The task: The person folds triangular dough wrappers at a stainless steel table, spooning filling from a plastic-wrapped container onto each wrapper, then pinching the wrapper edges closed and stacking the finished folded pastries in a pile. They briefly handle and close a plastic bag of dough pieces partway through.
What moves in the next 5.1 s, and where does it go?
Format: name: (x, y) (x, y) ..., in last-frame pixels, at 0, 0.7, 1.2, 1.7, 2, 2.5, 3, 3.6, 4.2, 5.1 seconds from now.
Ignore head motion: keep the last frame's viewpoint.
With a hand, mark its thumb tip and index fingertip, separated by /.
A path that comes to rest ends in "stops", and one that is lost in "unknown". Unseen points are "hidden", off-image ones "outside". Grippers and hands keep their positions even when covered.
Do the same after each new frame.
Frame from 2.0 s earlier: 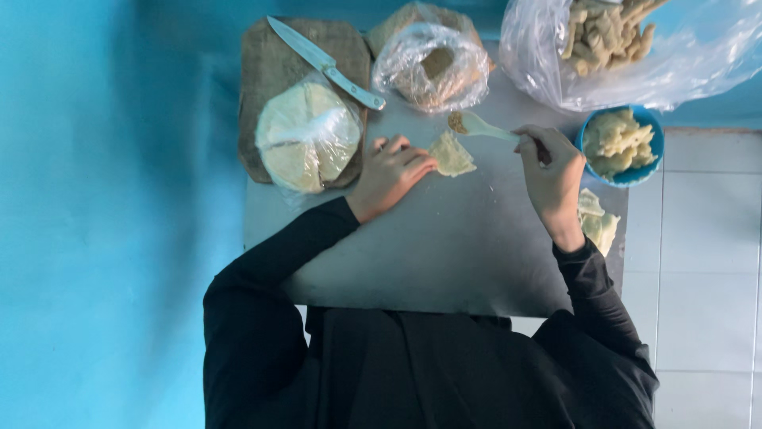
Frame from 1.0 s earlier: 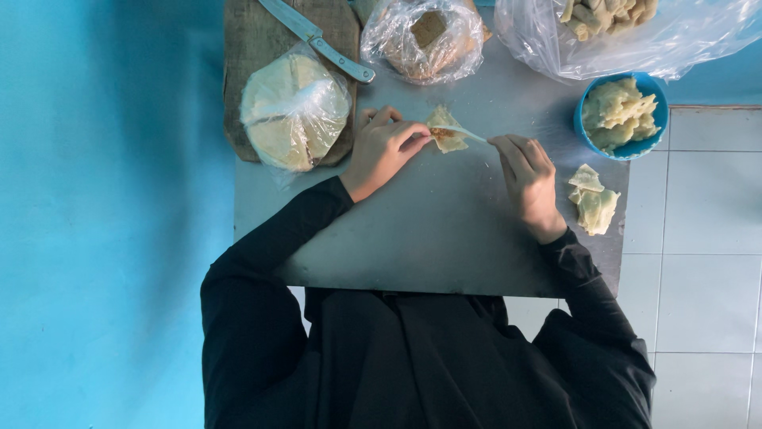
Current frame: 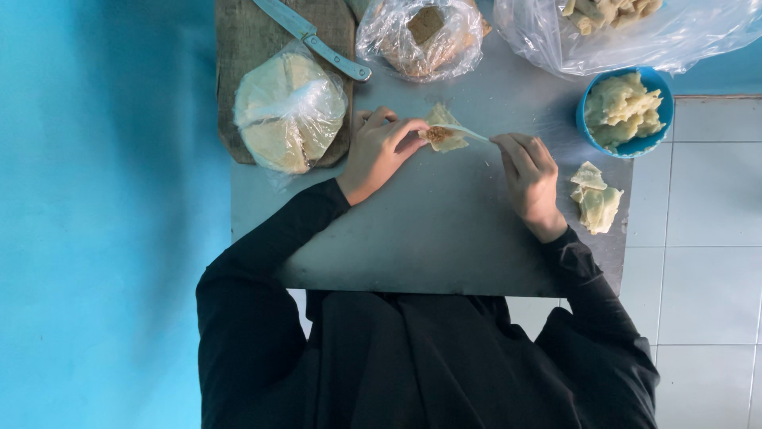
pale plastic spoon: (462, 131) (464, 129) (483, 67) (430, 38) stops
left hand: (424, 141)/(424, 127) (424, 141)/(426, 124) (424, 142)/(429, 124) (423, 141)/(426, 124) (425, 143)/(428, 129) (414, 147)/(430, 133) (411, 149)/(427, 136) (409, 148)/(426, 133) (408, 148)/(426, 132) (426, 152)/(425, 137)
right hand: (505, 147)/(498, 137) (504, 140)/(500, 131) (530, 86)/(524, 76) (463, 90)/(463, 75) (463, 152)/(462, 134) (465, 146)/(460, 131) (442, 142)/(442, 115) (448, 149)/(444, 133) (449, 151)/(439, 136) (448, 146)/(447, 133)

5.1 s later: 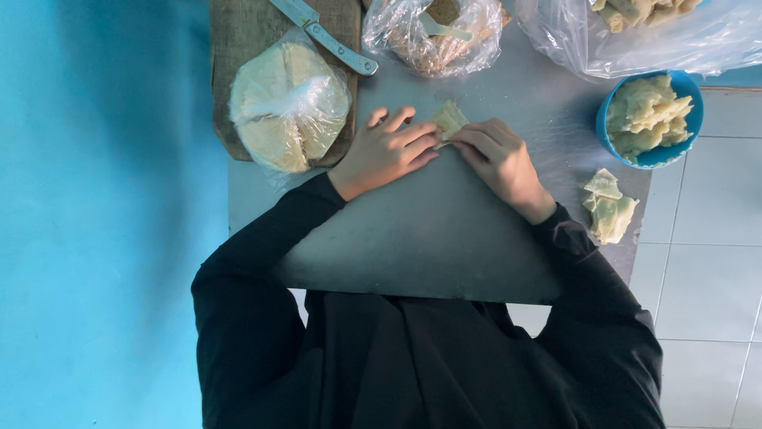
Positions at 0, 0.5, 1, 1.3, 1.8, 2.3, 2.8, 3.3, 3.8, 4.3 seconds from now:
left hand: (433, 154)/(433, 139) (435, 140)/(430, 136) (433, 136)/(437, 113) (431, 139)/(434, 130) (433, 144)/(434, 136) (444, 136)/(439, 124) (435, 132)/(434, 121) (438, 133)/(429, 126) (442, 127)/(428, 120) (438, 131)/(431, 120)
right hand: (458, 149)/(457, 136) (458, 141)/(460, 125) (455, 139)/(459, 128) (463, 152)/(453, 135) (454, 149)/(450, 136) (449, 129)/(456, 125) (457, 132)/(458, 124) (457, 131)/(462, 122) (458, 124)/(448, 115) (450, 128)/(449, 113)

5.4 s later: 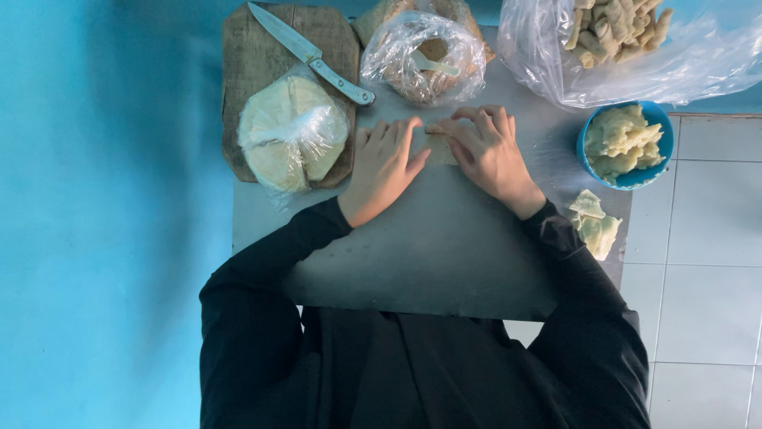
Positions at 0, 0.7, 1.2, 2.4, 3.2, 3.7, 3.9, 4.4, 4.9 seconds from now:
pale plastic spoon: (433, 66) (433, 66) (433, 66) (426, 54) (464, 71) (460, 149) (454, 145) (453, 147) (462, 151)
triangular dough wrapper: (437, 129) (442, 123) (649, 9) hidden hidden hidden hidden hidden hidden
left hand: (424, 152)/(419, 123) (421, 159)/(418, 150) (412, 160)/(433, 146) (419, 157)/(422, 150) (421, 160)/(419, 155) (427, 160)/(418, 154) (428, 159)/(418, 152) (428, 161)/(419, 153) (425, 162)/(423, 136)
right hand: (451, 142)/(442, 121) (443, 133)/(443, 117) (649, 15)/outside (447, 70)/(434, 46) (505, 80)/(493, 70) (496, 161)/(487, 150) (495, 164)/(484, 152) (495, 168)/(483, 157) (499, 163)/(491, 152)

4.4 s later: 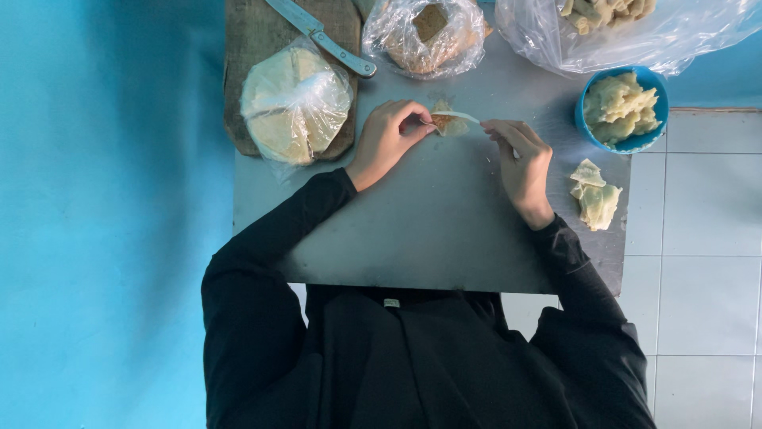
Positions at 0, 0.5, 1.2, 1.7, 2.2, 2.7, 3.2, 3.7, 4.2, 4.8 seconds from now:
pale plastic spoon: (457, 116) (466, 120) (469, 118) (452, 26) (427, 36) stops
left hand: (433, 128)/(423, 121) (429, 131)/(428, 102) (430, 131)/(430, 99) (430, 126)/(432, 105) (429, 129)/(437, 116) (420, 138)/(435, 122) (416, 140)/(433, 122) (415, 141)/(432, 123) (415, 139)/(430, 125) (434, 141)/(430, 127)
right hand: (500, 134)/(488, 122) (503, 127)/(495, 117) (507, 114)/(496, 107) (484, 29)/(478, 13) (471, 133)/(470, 118) (467, 129)/(463, 117) (453, 127)/(452, 113) (460, 137)/(448, 119) (466, 144)/(446, 125) (454, 132)/(450, 120)

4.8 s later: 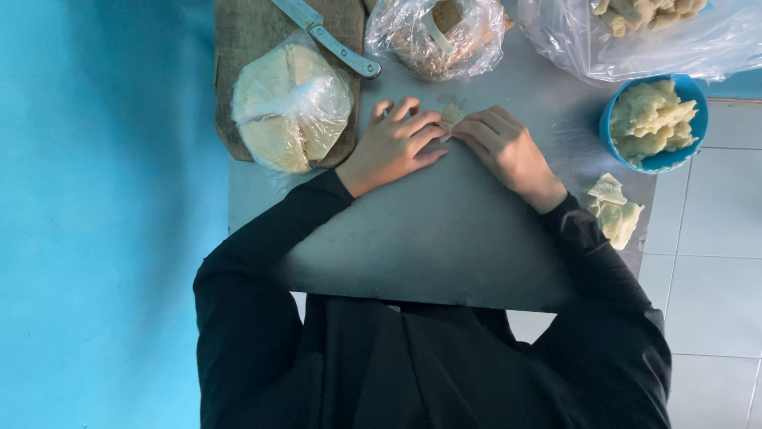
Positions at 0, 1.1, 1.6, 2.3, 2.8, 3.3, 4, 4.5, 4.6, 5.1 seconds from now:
triangular dough wrapper: (450, 120) (450, 118) (451, 119) (451, 120) (450, 120) (449, 116) (450, 108) (451, 104) (450, 104) (445, 100)
left hand: (441, 149)/(438, 134) (443, 129)/(448, 113) (437, 138)/(443, 128) (442, 122)/(438, 119) (442, 132)/(437, 121) (447, 119)/(433, 114) (445, 120)/(441, 103) (448, 111)/(446, 90) (451, 109)/(444, 100) (430, 109)/(443, 90)
right hand: (463, 143)/(459, 130) (464, 137)/(460, 124) (466, 145)/(456, 128) (464, 118)/(461, 112) (461, 131)/(463, 117) (465, 117)/(466, 108) (458, 116)/(458, 105) (461, 107)/(457, 96) (463, 109)/(456, 96) (456, 110)/(447, 95)

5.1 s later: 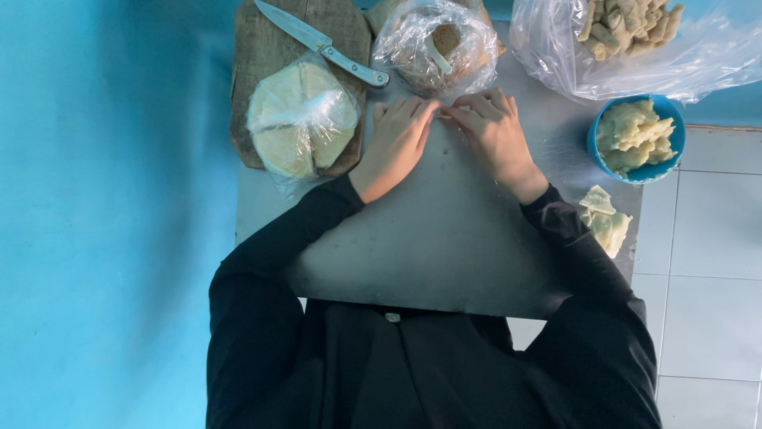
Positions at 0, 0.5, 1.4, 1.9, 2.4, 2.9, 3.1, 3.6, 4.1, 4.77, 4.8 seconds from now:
triangular dough wrapper: (443, 114) (452, 119) outside hidden hidden hidden hidden hidden hidden hidden hidden
clear plastic bag of dough wrappers: (302, 119) (302, 119) (302, 119) (302, 119) (311, 121) (305, 132) (295, 134) (332, 95) (344, 98) (268, 107) (265, 108)
left hand: (429, 123)/(442, 105) (436, 190)/(447, 176) (438, 197)/(438, 191) (375, 143)/(373, 134) (279, 111)/(264, 67) (309, 90)/(294, 102) (276, 54)/(296, 96) (282, 85)/(253, 54) (321, 108)/(307, 103) (327, 83)/(341, 100) (334, 86)/(348, 104)
right hand: (453, 125)/(445, 111) (452, 131)/(452, 116) (646, 5)/outside (475, 62)/(468, 53) (336, 110)/(337, 90) (325, 75)/(335, 67) (310, 62)/(315, 40) (359, 53)/(372, 9) (369, 48)/(392, 14) (375, 108)/(373, 104) (378, 111)/(381, 109)

